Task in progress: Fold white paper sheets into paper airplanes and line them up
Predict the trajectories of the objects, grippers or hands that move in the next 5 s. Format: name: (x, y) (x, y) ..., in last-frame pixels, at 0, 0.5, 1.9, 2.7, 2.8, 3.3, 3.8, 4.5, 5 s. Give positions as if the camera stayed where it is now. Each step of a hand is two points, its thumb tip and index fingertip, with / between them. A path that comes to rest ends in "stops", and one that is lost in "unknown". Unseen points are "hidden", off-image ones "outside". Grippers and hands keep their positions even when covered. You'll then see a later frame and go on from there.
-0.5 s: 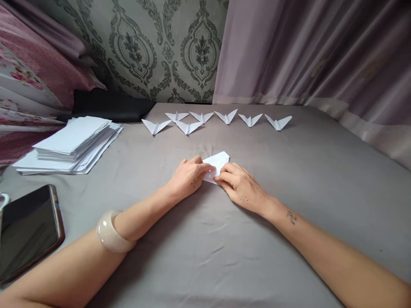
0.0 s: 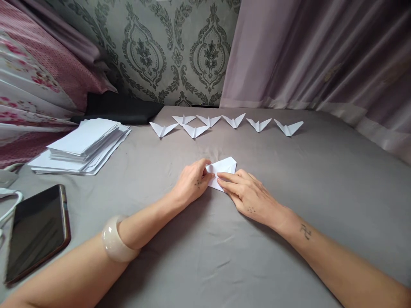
left hand: (211, 174)/(213, 168) (214, 181)/(214, 174) (216, 189)/(208, 182) (216, 188)/(221, 188) (216, 188)/(221, 188) (217, 190)/(220, 190) (219, 192)/(218, 188) (219, 187)/(217, 192) (218, 186)/(216, 192)
right hand: (227, 188)/(215, 184) (226, 189)/(215, 185) (224, 192)/(218, 189) (237, 189)/(223, 185) (234, 192)/(220, 186) (230, 194)/(222, 188) (227, 190)/(224, 191) (227, 185)/(228, 192) (226, 185)/(230, 193)

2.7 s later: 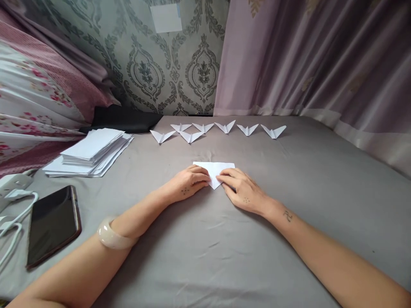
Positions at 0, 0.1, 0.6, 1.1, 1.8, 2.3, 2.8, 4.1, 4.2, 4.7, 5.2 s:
folded white paper sheet: (214, 172) (213, 172) (214, 172) (213, 171) (211, 173) (211, 173) (211, 172) (211, 173) (211, 173) (212, 173) (221, 188)
left hand: (208, 183)/(213, 183) (209, 183)/(213, 184) (209, 184)/(213, 185) (211, 185)/(210, 184) (211, 182)/(210, 187) (210, 182)/(209, 187) (211, 182)/(207, 188) (205, 190)/(212, 192) (208, 190)/(212, 194) (211, 183)/(211, 187) (212, 176)/(210, 185)
right hand: (227, 183)/(215, 181) (224, 185)/(212, 182) (221, 188)/(214, 183) (218, 184)/(216, 186) (218, 180)/(219, 187) (218, 180)/(221, 187) (218, 181)/(221, 187) (227, 187)/(214, 186) (228, 187)/(214, 186) (221, 187)/(215, 186) (220, 179)/(220, 184)

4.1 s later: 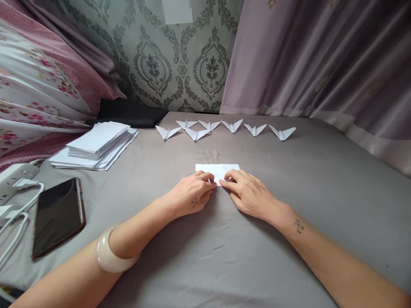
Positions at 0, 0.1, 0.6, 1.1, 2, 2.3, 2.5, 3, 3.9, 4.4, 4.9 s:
folded white paper sheet: (217, 173) (218, 173) (218, 173) (229, 191) (225, 194) stops
left hand: (211, 191)/(218, 193) (214, 191)/(217, 194) (217, 184)/(216, 187) (221, 177)/(217, 186) (217, 180)/(214, 181) (216, 182)/(222, 185) (211, 182)/(222, 183) (211, 182)/(223, 181) (215, 181)/(223, 179) (213, 182)/(221, 182) (213, 182)/(221, 183)
right hand: (233, 188)/(219, 186) (234, 189)/(219, 187) (227, 188)/(221, 187) (229, 181)/(228, 186) (226, 177)/(225, 181) (228, 177)/(226, 179) (229, 178)/(227, 180) (229, 179)/(226, 184) (233, 184)/(230, 189) (234, 184)/(230, 190) (255, 195)/(241, 198)

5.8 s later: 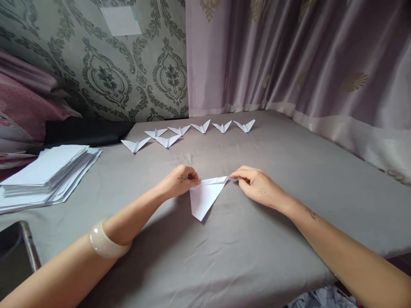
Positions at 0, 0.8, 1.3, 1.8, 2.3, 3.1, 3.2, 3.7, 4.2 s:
folded white paper sheet: (205, 195) (194, 174) (194, 173) (194, 170) (191, 168) stops
left hand: (199, 182)/(196, 184) (180, 180)/(191, 180) (185, 184)/(191, 184) (186, 185)/(186, 188) (187, 181)/(188, 186) (182, 183)/(189, 186) (180, 184)/(190, 186) (174, 188)/(189, 184) (180, 189)/(190, 187)
right hand: (243, 178)/(229, 179) (199, 177)/(191, 179) (203, 186)/(201, 188) (197, 187)/(192, 181) (194, 182)/(193, 186) (192, 178)/(195, 182) stops

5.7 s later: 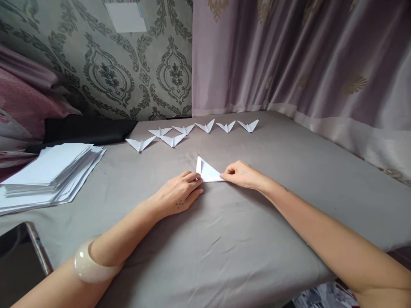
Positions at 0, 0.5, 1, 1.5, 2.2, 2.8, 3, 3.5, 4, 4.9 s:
folded white paper sheet: (207, 172) (207, 172) (203, 168) (205, 171) (208, 172) (210, 166) (206, 165) (211, 184) (211, 181) (206, 191)
left hand: (201, 190)/(205, 187) (200, 189)/(205, 188) (201, 189)/(201, 191) (200, 189)/(203, 188) (200, 187)/(203, 187) (194, 171)/(190, 158) (190, 165)/(193, 163) (203, 177)/(201, 182) (199, 175)/(198, 178) (190, 175)/(194, 179)
right hand: (222, 176)/(231, 181) (225, 177)/(233, 183) (203, 189)/(202, 185) (209, 190)/(206, 181) (228, 176)/(231, 186) (208, 165)/(215, 173) (208, 163)/(216, 173) (207, 164)/(203, 171) (200, 172)/(201, 174) (205, 182)/(190, 179)

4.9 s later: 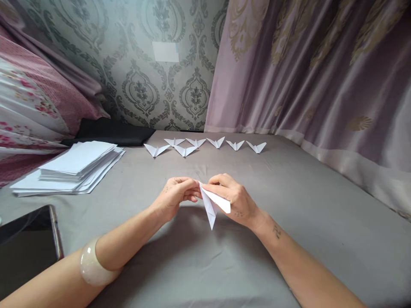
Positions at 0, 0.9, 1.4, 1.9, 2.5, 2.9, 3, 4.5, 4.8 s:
folded white paper sheet: (213, 202) (212, 203) (214, 207) (214, 203) (210, 195) (204, 192) (203, 193) (209, 194) (209, 192)
left hand: (200, 185)/(202, 189) (204, 181)/(204, 186) (206, 186)/(202, 192) (206, 188)/(199, 195) (198, 188)/(195, 190) (196, 187)/(202, 190) (191, 191)/(199, 190) (187, 192)/(196, 195) (187, 193)/(194, 198)
right hand: (213, 193)/(199, 188) (209, 186)/(204, 193) (207, 193)/(205, 200) (212, 191)/(210, 195) (211, 187)/(213, 191) (212, 192)/(200, 190) (209, 197)/(200, 194) (199, 187)/(202, 191) (200, 187)/(206, 189)

